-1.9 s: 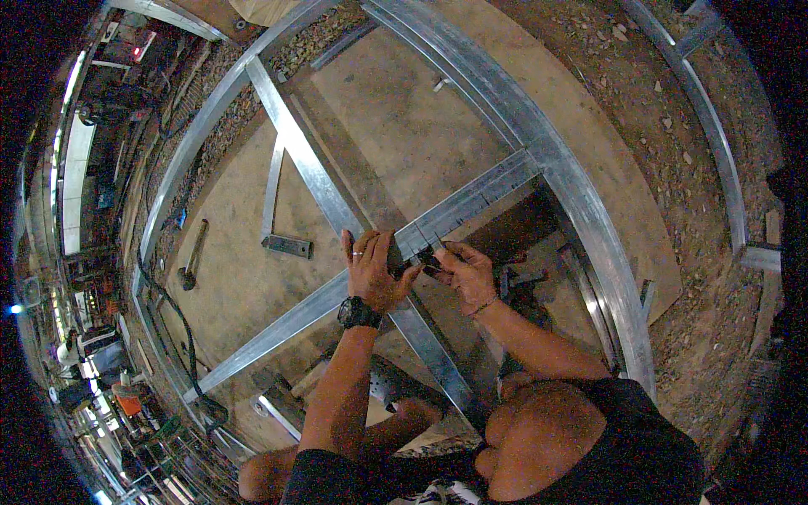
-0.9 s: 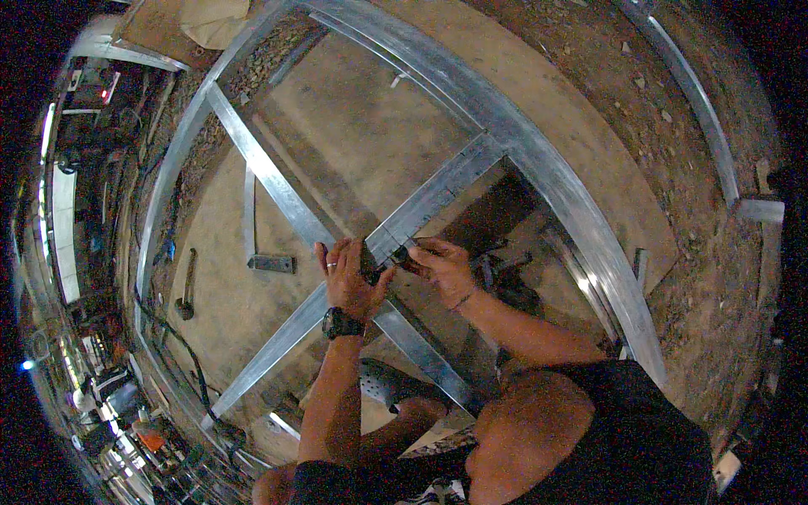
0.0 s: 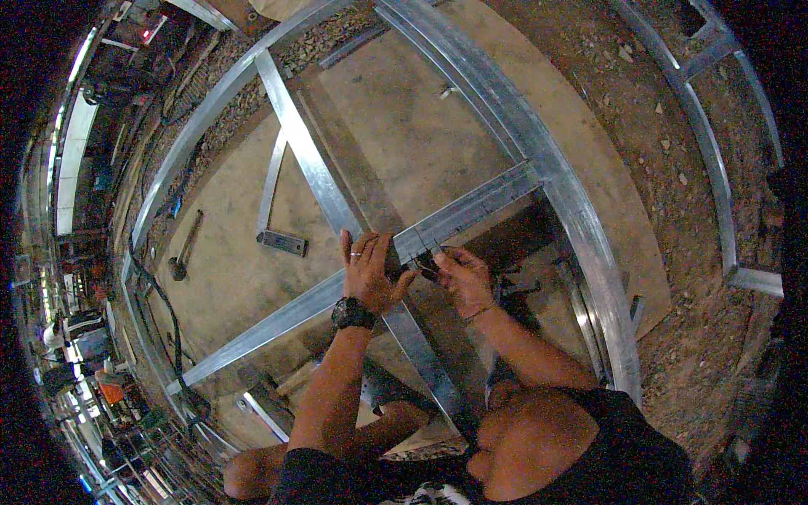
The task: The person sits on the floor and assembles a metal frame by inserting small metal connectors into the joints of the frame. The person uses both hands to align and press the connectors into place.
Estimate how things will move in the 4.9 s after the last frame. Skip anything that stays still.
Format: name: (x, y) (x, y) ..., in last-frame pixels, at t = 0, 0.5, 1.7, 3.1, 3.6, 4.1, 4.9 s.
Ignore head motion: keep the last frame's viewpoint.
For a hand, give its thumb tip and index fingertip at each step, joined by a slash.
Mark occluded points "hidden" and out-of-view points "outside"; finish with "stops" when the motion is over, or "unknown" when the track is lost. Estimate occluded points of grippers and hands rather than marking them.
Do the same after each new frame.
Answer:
right hand: (439, 255)/(439, 254) (440, 254)/(440, 253) (435, 259)/(432, 252) (441, 256)/(446, 238) stops

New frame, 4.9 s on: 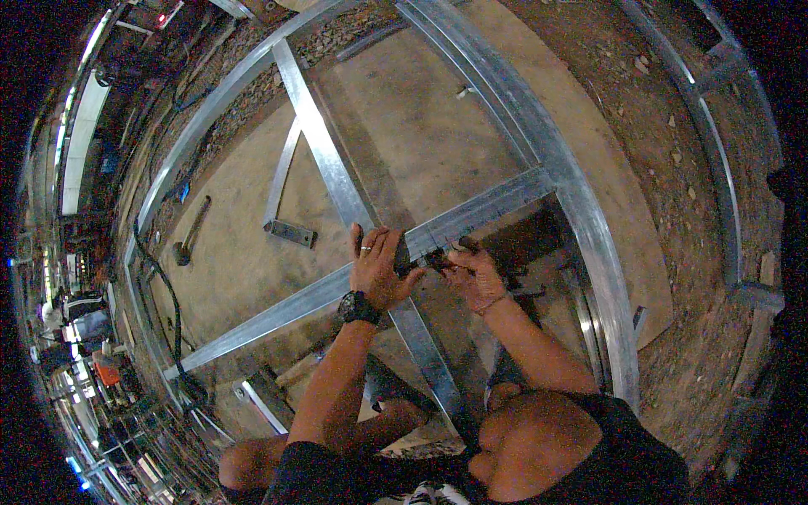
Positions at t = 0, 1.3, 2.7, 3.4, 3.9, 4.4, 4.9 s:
dark metal block: (403, 255) (406, 259) (428, 238) stops
small metal connector: (434, 259) (435, 257) (444, 256) (443, 253) stops
small metal connector: hidden hidden hidden hidden (496, 285) (496, 285) (487, 247)
left hand: (419, 271)/(398, 231) (419, 272)/(408, 256) (434, 256)/(420, 207) (435, 260)/(422, 215) (440, 258)/(420, 214) stops
right hand: (451, 253)/(455, 240) (449, 252)/(453, 236) (447, 254)/(447, 240) (448, 254)/(448, 240) (507, 275)/(513, 263) (489, 328)/(497, 320) (485, 257)/(491, 252)

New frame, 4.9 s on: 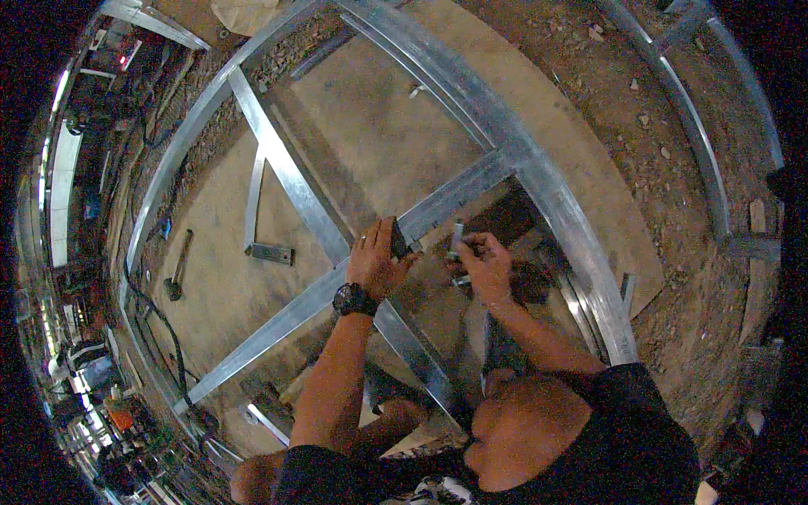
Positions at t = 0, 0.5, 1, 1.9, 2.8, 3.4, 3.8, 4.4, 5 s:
small metal connector: (457, 240) (438, 232) (433, 238) stops
right hand: (457, 249)/(462, 243) (431, 244)/(447, 229) (431, 248)/(436, 240) (425, 245)/(428, 240) (427, 254)/(430, 252) (430, 247)/(433, 246) (427, 250)/(430, 247) (428, 247)/(433, 247) (426, 249)/(432, 240)

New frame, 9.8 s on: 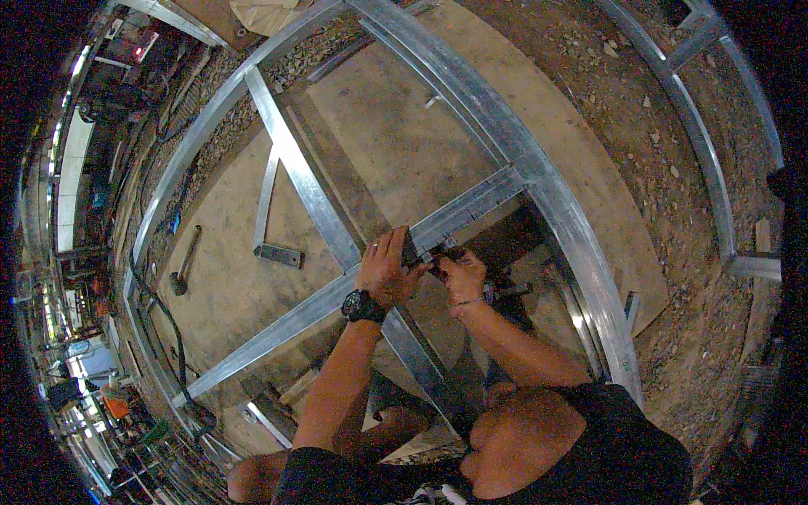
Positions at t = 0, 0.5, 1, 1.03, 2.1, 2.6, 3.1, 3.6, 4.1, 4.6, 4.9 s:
dark metal block: (409, 249) (410, 249) (410, 249) (410, 249) (408, 252) (409, 249) (410, 246) (411, 243) (428, 235) stops
left hand: (425, 268)/(400, 225) (424, 268)/(399, 225) (423, 269)/(401, 224) (423, 268)/(400, 224) (418, 267)/(407, 243) (446, 331)/(440, 321) (457, 309)/(455, 300) (430, 250)/(405, 209) (447, 257)/(421, 211) stops
right hand: (439, 259)/(446, 258) (440, 258)/(445, 255) (440, 259)/(444, 254) (440, 259)/(444, 254) (435, 259)/(441, 255) (441, 256)/(446, 253) (431, 259)/(438, 254) (442, 258)/(444, 252) (444, 262)/(444, 255) (451, 274)/(452, 269) (462, 336)/(466, 335)

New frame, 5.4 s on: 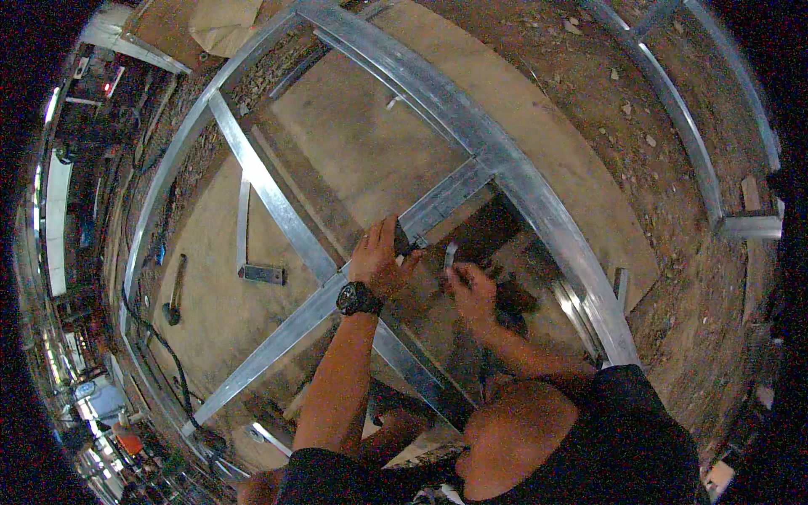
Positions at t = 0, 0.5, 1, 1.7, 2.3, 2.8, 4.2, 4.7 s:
small metal connector: (451, 256) (435, 235) stops
right hand: (446, 273)/(452, 269) (436, 244)/(442, 242) stops

